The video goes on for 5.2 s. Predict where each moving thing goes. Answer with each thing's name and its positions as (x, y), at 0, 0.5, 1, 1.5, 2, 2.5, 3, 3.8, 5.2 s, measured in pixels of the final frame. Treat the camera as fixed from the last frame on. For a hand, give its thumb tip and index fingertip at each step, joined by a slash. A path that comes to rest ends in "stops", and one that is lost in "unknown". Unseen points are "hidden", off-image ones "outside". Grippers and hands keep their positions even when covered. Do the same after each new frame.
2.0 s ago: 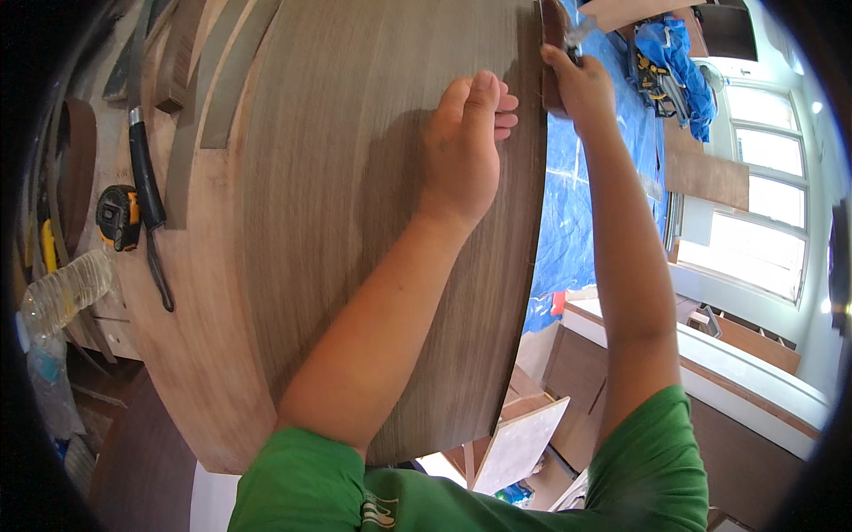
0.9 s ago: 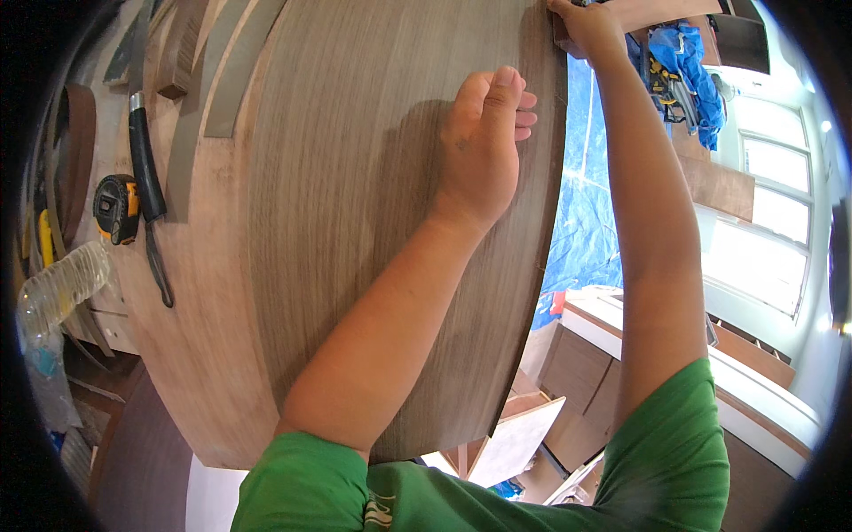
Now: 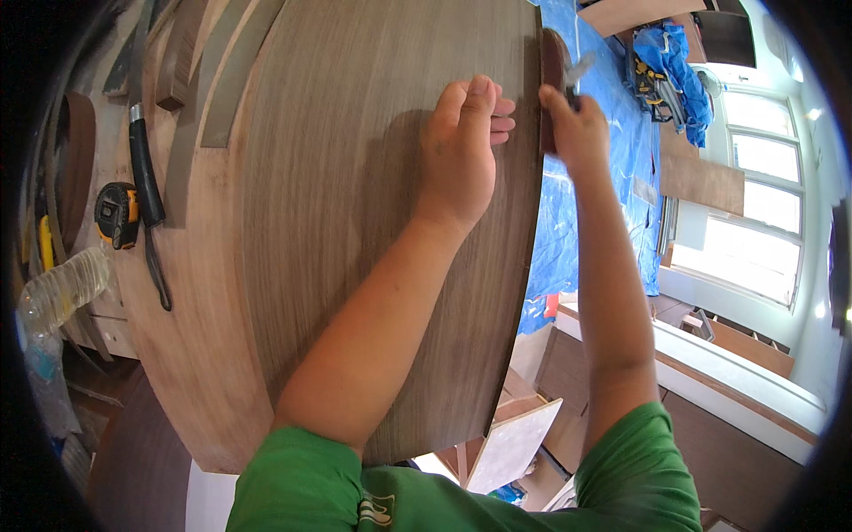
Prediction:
dark wooden hand plane: (556, 86) (539, 0) (537, 11) (542, 44) (581, 153) (536, 0) outside (540, 58) (530, 3)
right hand: (544, 88)/(564, 108) outside/(545, 4) outside/(551, 13) (531, 51)/(555, 71) (566, 155)/(571, 168) outside/(541, 8) outside/(544, 3) (529, 65)/(554, 82) outside/(552, 6)

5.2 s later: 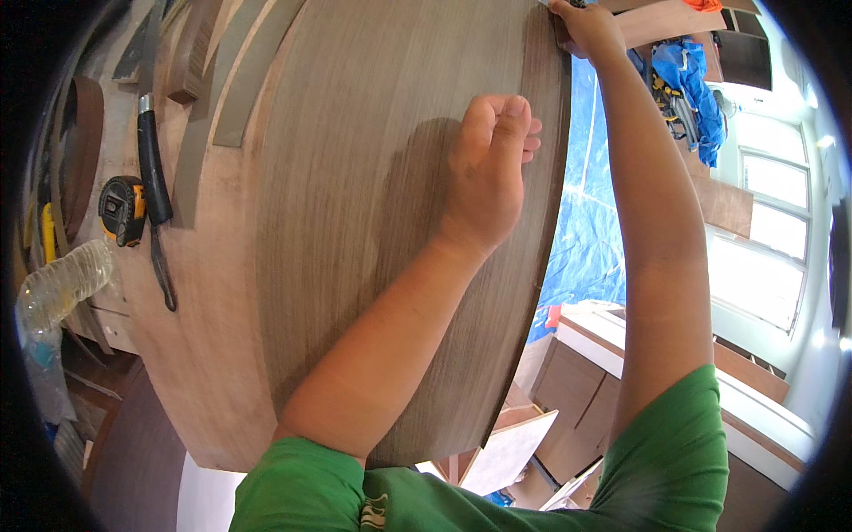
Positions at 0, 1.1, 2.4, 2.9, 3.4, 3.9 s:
dark wooden hand plane: (563, 16) (558, 215) (542, 428) (592, 107) (576, 9) (571, 38)
left hand: (515, 97)/(527, 107) (526, 95)/(532, 106) (476, 20)/(500, 54) (524, 99)/(528, 107) stops
right hand: (557, 5)/(584, 20) (542, 224)/(564, 235) (518, 447)/(535, 424) (585, 106)/(593, 122) outside/(577, 9) (565, 6)/(581, 17)

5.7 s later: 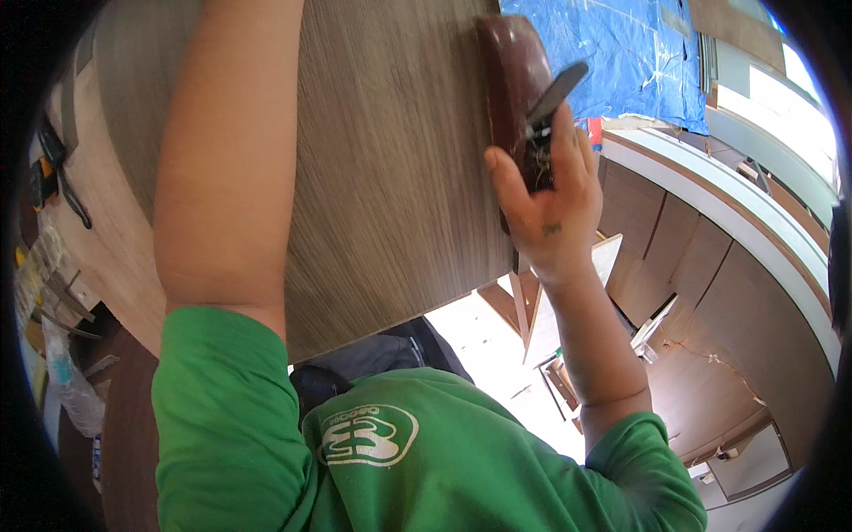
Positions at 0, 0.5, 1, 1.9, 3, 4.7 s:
dark wooden hand plane: (519, 117) (528, 278) (567, 184) hidden hidden (563, 305)
right hand: (493, 157)/(555, 96) (507, 313)/(554, 266) (549, 212)/(580, 165) unknown

